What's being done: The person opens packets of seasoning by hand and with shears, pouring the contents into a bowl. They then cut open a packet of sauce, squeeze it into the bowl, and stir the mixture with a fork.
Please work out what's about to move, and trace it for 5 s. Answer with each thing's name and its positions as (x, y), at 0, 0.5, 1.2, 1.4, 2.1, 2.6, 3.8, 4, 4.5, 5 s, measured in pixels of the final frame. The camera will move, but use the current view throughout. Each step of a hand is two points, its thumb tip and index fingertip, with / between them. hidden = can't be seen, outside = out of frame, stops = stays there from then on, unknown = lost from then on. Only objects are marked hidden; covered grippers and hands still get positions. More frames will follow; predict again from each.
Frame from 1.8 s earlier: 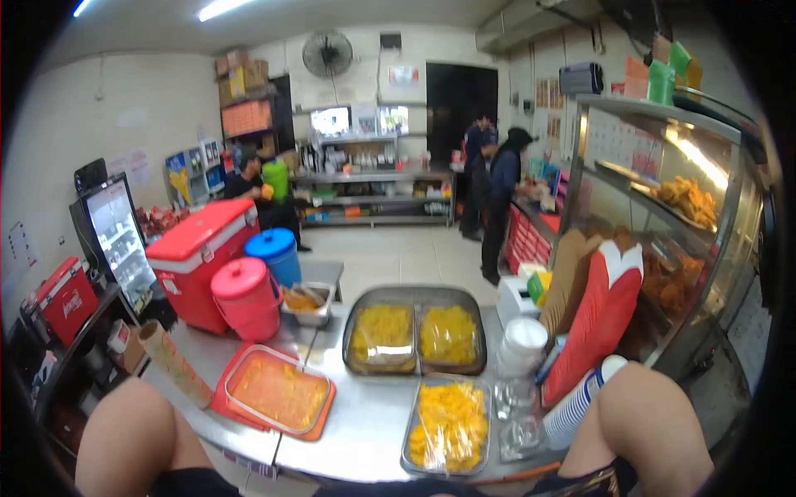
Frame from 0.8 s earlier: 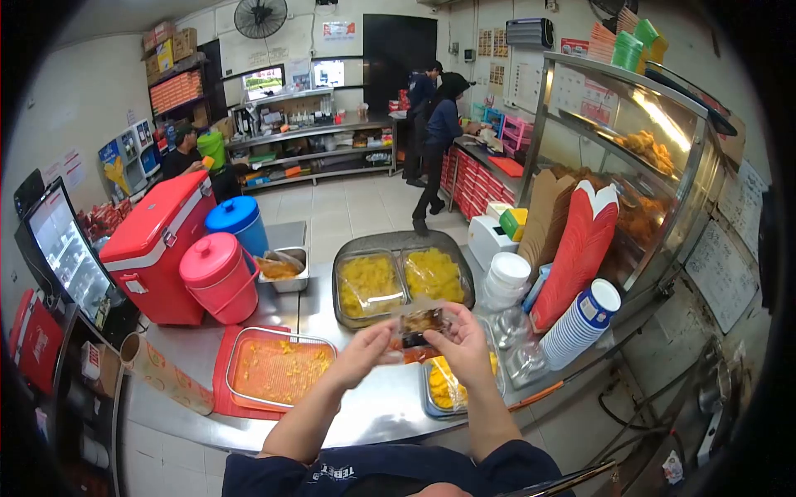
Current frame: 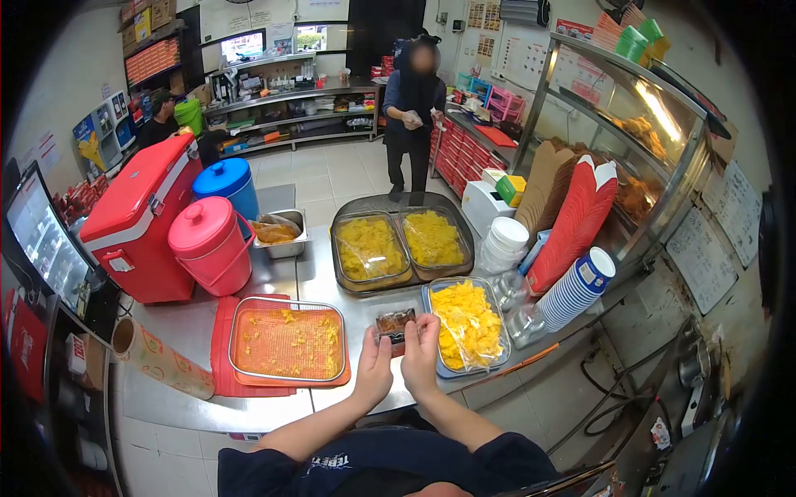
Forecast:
clear sauce sachet: (396, 331) (402, 317) (361, 288) (414, 271) outside hidden hidden hidden outside hidden
black-handled scissors: hidden hidden (446, 244) (502, 284) outside hidden outside outside hidden outside
left hand: (384, 335)/(387, 319) (382, 314)/(383, 313) (342, 287)/(344, 281) (395, 267)/(398, 259) outside unknown
right hand: (409, 321)/(413, 317) (412, 309)/(424, 291) (456, 249)/(461, 244) (512, 290)/(513, 282) unknown

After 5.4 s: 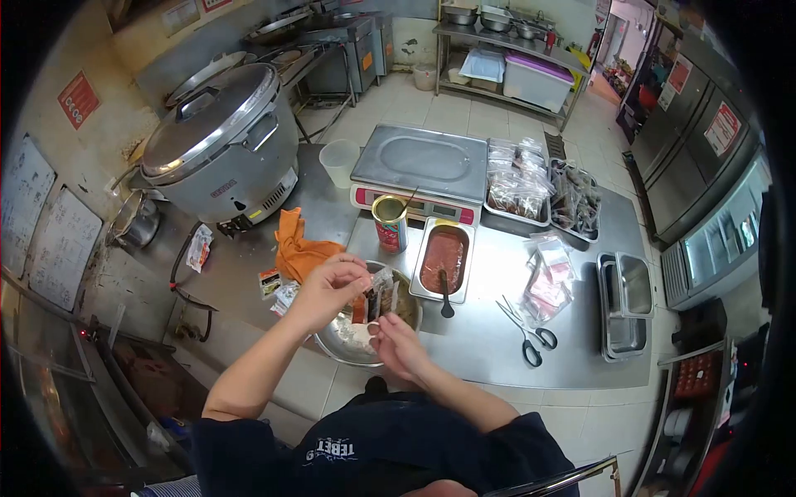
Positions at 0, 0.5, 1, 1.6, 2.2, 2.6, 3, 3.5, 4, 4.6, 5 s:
clear sauce sachet: (377, 299) (374, 327) (367, 329) (362, 318) (365, 326) (367, 321) stops
left hand: (366, 279)/(369, 280) (350, 330)/(348, 326) (349, 343)/(349, 339) (349, 323)/(346, 316) (360, 325)/(358, 320) (361, 313)/(360, 313) (362, 314)/(360, 311) (367, 322)/(362, 315) (362, 316)/(360, 311) (362, 311)/(362, 304) (358, 310)/(358, 304)
right hand: (381, 316)/(374, 318) (390, 322)/(396, 324) (386, 323)/(390, 316) (383, 326)/(380, 318) (378, 325)/(376, 317) (365, 319)/(372, 317) (364, 326)/(369, 323) (372, 313)/(369, 304) (366, 317)/(370, 309) stops

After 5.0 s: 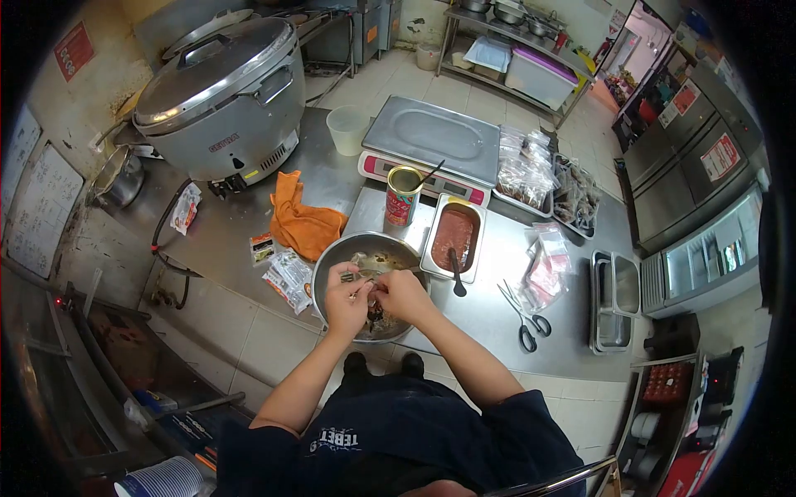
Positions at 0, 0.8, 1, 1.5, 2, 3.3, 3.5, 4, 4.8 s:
clear sauce sachet: (373, 293) (358, 291) (369, 298) (378, 303) (379, 265) hidden hidden hidden hidden
clear sauce sachet: (262, 248) (262, 248) (262, 248) (262, 248) (262, 248) (262, 248) (262, 245) (260, 274) (366, 288)
bunch of white noodle and seasoning wrappers: (289, 278) (289, 278) (301, 280) (280, 258) (318, 277) (224, 269) (224, 255) (241, 264) (241, 264)
left hand: (369, 283)/(369, 277) (313, 274)/(308, 264) (278, 277)/(266, 270) (255, 266)/(255, 262) (280, 274)/(285, 269) (200, 272)/(197, 259) (206, 259)/(206, 248) (226, 261)/(236, 246) (355, 276)/(368, 266)
right hand: (374, 288)/(381, 289) (368, 284)/(372, 279) (372, 296)/(379, 290) (387, 299)/(396, 295) (396, 259)/(404, 247) (248, 238)/(253, 230) (247, 274)/(246, 248) (264, 273)/(268, 264) (517, 351)/(527, 346)

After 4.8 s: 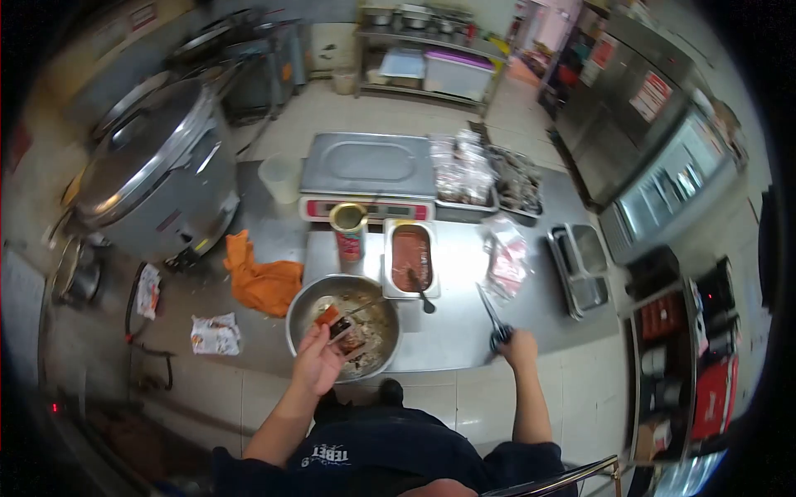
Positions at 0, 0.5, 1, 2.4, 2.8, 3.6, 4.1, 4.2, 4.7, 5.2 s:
black-handled scissors: (496, 327) (400, 348) (381, 352) (379, 346) (377, 344) (593, 329) (576, 293) stops
clear sauce sachet: (340, 331) (328, 320) (315, 325) (333, 339) (336, 343) (319, 334) (338, 333) (338, 338) (336, 325) (341, 332)
left hand: (326, 323)/(335, 311) (305, 315)/(313, 301) (291, 320)/(297, 303) (313, 333)/(317, 317) (317, 332)/(323, 317) (314, 326)/(323, 319) (324, 321)/(331, 316) (331, 325)/(335, 322) (328, 324)/(324, 318) (333, 330)/(332, 325)
right hand: (502, 343)/(510, 335) (395, 379)/(423, 357) (370, 380)/(409, 360) (373, 371)/(409, 355) (369, 368)/(404, 355) (589, 329)/(592, 345) (508, 291)/(509, 280) (376, 348)/(378, 315) (342, 327)/(343, 322) (335, 337)/(337, 328)

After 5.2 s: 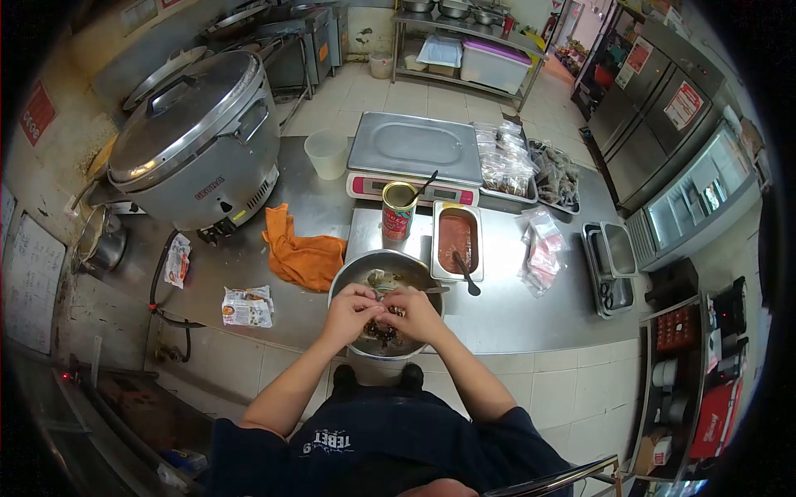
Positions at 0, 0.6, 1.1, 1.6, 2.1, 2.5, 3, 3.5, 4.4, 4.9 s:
clear sauce sachet: (386, 309) (385, 308) (386, 312) (391, 316) (388, 328) (392, 327) (397, 324) (406, 288) hidden hidden
bunch of white noodle and seasoning wrappers: (247, 307) (247, 307) (247, 307) (247, 307) (253, 308) (253, 307) (265, 309) (311, 302) (253, 332) (189, 272)
orange cloth: (301, 255) (301, 255) (301, 255) (301, 255) (301, 255) (301, 255) (301, 255) (301, 255) (301, 255) (291, 231)
left hand: (379, 307)/(378, 302) (381, 301)/(381, 295) (381, 302)/(380, 299) (268, 334)/(247, 289) (253, 336)/(253, 287) (245, 327)/(239, 288) (252, 327)/(247, 320) (272, 311)/(275, 303) (246, 352)/(245, 332) (178, 275)/(179, 266)
right hand: (381, 313)/(384, 304) (385, 304)/(386, 302) (385, 308)/(388, 305) (387, 310)/(387, 304) (400, 329)/(391, 321) (398, 332)/(392, 324) (408, 320)/(407, 315) (419, 274)/(420, 267) (221, 242)/(223, 236) (263, 237)/(263, 222)

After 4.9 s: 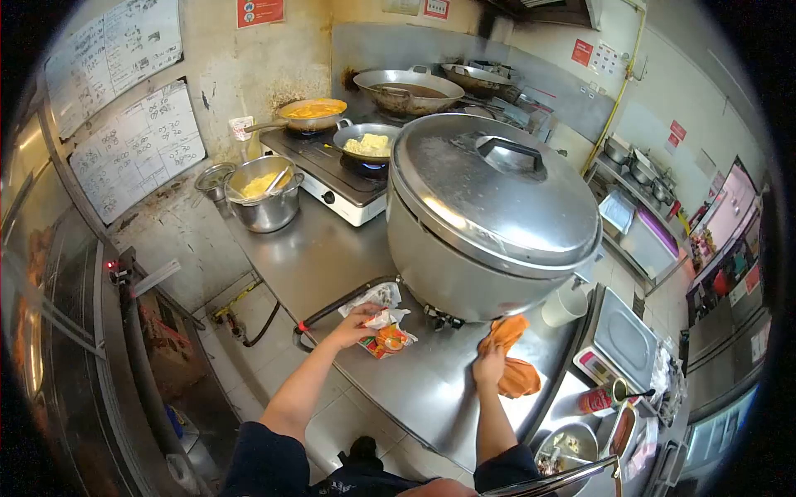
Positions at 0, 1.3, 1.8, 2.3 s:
bunch of white noodle and seasoning wrappers: (386, 333) (367, 344) (234, 379) (170, 285)
white and orange noodle wrapper: (371, 301) (369, 320) (231, 357) (173, 273)
orange cloth: (509, 359) (491, 389) (453, 414) hidden
left hand: (376, 332)/(381, 321) (359, 350)/(360, 338) (235, 387)/(229, 382) (169, 290)/(167, 288)
right hand: (484, 350)/(492, 336) (496, 382)/(492, 380) (456, 396)/(450, 393) (192, 224)/(195, 214)

